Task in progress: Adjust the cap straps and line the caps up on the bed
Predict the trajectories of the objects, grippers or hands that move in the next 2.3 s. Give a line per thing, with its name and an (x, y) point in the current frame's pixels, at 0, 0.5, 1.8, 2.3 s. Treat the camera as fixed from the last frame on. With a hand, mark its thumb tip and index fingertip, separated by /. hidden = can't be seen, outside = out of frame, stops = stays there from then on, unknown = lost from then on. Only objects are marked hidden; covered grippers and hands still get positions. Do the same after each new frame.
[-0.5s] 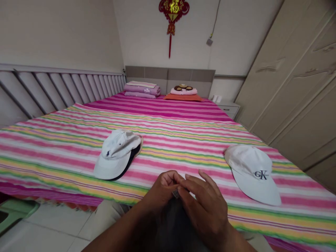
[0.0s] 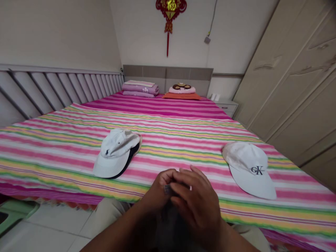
dark gray baseball cap: (174, 224) (181, 221) (177, 216) (175, 209)
left hand: (185, 186)/(183, 183) (172, 169)/(176, 179) (175, 179)/(176, 174) (166, 165)/(172, 165)
right hand: (181, 193)/(175, 184) (191, 178)/(195, 188) (190, 173)/(184, 182) (205, 187)/(187, 180)

